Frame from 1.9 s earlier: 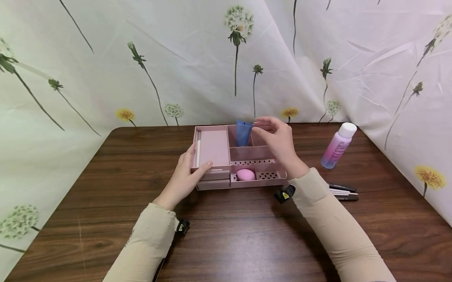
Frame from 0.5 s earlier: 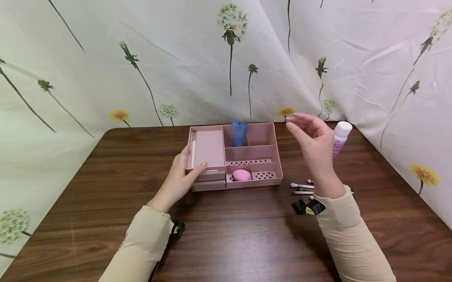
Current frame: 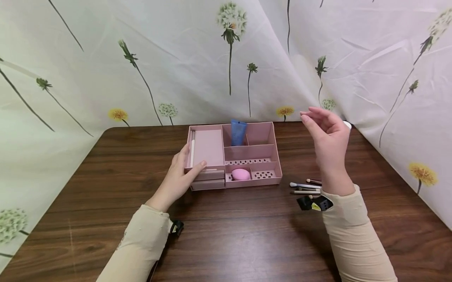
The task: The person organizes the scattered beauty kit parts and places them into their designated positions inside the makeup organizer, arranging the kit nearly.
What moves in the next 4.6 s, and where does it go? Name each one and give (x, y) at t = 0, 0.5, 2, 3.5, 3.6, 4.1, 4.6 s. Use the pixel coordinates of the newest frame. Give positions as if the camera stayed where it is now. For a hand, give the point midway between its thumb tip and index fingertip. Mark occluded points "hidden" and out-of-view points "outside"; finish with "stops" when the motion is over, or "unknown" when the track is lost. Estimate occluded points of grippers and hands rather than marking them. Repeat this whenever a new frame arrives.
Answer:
pink and blue spray bottle with white cap: (332, 145) (332, 145) (332, 145) (333, 142) (332, 141) (328, 134) (317, 132)
right hand: (296, 112) (312, 107) (338, 110) (323, 131) (323, 130) (320, 122) (310, 119)

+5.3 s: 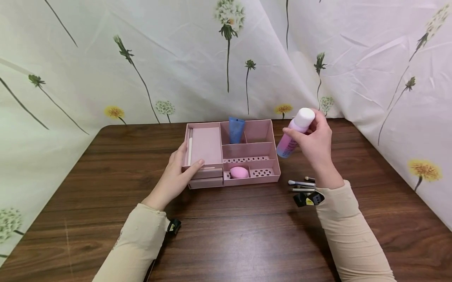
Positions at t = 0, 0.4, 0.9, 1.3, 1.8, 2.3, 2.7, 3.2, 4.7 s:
pink and blue spray bottle with white cap: (295, 133) (293, 131) (290, 128) (287, 127) (279, 125) (274, 120) (269, 122) (266, 126) (261, 130)
right hand: (285, 121) (283, 119) (283, 117) (281, 117) (273, 117) (265, 112) (258, 113) (255, 116) (257, 121)

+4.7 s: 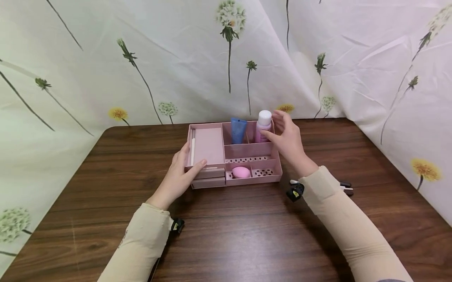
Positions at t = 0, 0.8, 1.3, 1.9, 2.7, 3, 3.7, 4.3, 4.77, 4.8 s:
short dark-handled makeup brush: (344, 184) (344, 184) (344, 184) (344, 184) (344, 184) (344, 184) (331, 182) (333, 180) (331, 165) (330, 165)
right hand: (258, 121) (273, 141) (287, 137) (301, 135) (308, 166) (309, 175) (307, 182) (309, 178) (305, 161) (305, 160)

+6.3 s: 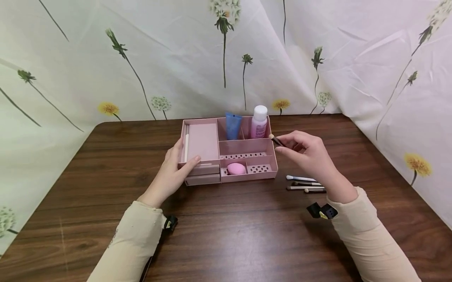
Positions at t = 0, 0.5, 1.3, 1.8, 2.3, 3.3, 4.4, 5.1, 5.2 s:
short dark-handled makeup brush: (284, 146) (276, 151) (253, 149) (240, 140) (231, 136) (201, 124) (196, 139) (193, 142) (193, 142)
right hand: (268, 146) (259, 151) (235, 148) (225, 140) (218, 135) (190, 124) (186, 124) (189, 127) (191, 129)

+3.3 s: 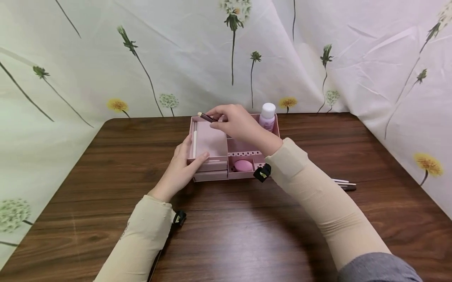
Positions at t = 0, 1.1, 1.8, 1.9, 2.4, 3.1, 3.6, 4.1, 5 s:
short dark-handled makeup brush: (211, 120) (205, 135) stops
long lavender-white makeup brush: (339, 180) (339, 180) (339, 180) (339, 180) (339, 180) (339, 180) (339, 180) (321, 177) (323, 178)
right hand: (199, 121) (195, 121) (198, 124) (200, 125) (228, 136) (271, 154) (292, 170) (300, 177) (303, 181)

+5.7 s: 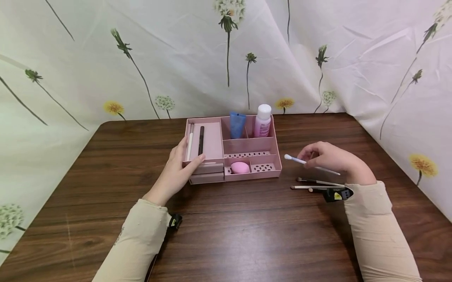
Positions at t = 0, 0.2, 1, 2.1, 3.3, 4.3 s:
long lavender-white makeup brush: (312, 164) (304, 160) (268, 152) (239, 133) (223, 137) (208, 135)
right hand: (292, 165) (286, 158) (259, 139) (232, 119) (214, 124) (199, 123)

